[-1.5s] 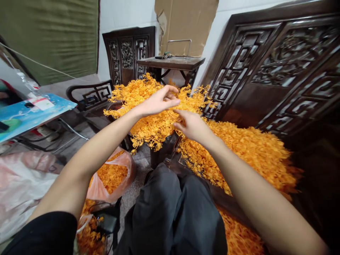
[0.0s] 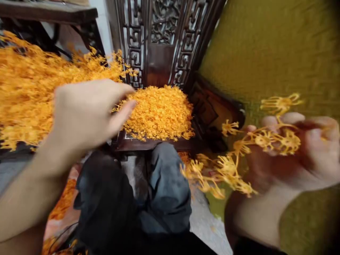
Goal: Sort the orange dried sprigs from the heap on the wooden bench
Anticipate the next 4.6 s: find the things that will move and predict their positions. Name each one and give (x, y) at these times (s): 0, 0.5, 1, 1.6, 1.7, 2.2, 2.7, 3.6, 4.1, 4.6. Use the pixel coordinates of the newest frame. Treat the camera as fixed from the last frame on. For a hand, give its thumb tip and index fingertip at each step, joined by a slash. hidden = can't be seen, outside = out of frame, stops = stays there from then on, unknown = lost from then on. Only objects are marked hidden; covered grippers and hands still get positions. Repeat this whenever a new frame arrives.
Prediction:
orange dried sprig: (244, 150) (173, 134) (153, 134) (154, 128) (153, 127) (150, 132) (152, 135) (159, 135) (161, 135) (157, 137)
left hand: (131, 106)/(130, 90) (171, 126)/(168, 134) (150, 129)/(149, 133) (149, 125)/(148, 131) (149, 122)/(150, 129) (151, 126)/(144, 113) (152, 125)/(153, 117) (132, 102)/(152, 110) (153, 111)/(148, 134) (140, 107)/(156, 116)
right hand: (316, 134)/(330, 127) (176, 97)/(175, 92) (149, 124)/(146, 107) (156, 122)/(156, 128) (155, 121)/(155, 125) (145, 116)/(147, 122) (145, 123)/(148, 126) (155, 127)/(156, 129) (153, 127)/(150, 133) unknown

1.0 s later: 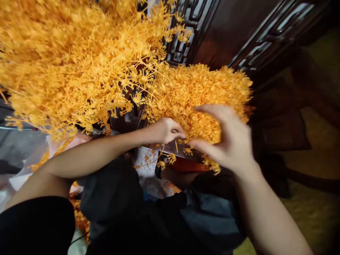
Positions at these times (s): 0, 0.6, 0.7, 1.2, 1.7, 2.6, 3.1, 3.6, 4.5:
orange dried sprig: (187, 145) (195, 143) (195, 141) (188, 148) (192, 160) (205, 163) (214, 173) (202, 168) (198, 153)
left hand: (185, 137)/(181, 140) (190, 136)/(184, 143) (192, 133)/(187, 140) (193, 141)/(184, 109) (202, 149)/(204, 129) (181, 97)/(206, 115) (218, 125)/(183, 149) (195, 113)/(209, 127) (186, 85)/(194, 98)
right hand: (191, 136)/(197, 107) (203, 137)/(198, 142) (203, 133)/(198, 138) (190, 121)/(187, 130) (187, 137)/(188, 140) (202, 148)/(197, 144) (202, 152)/(187, 151) unknown

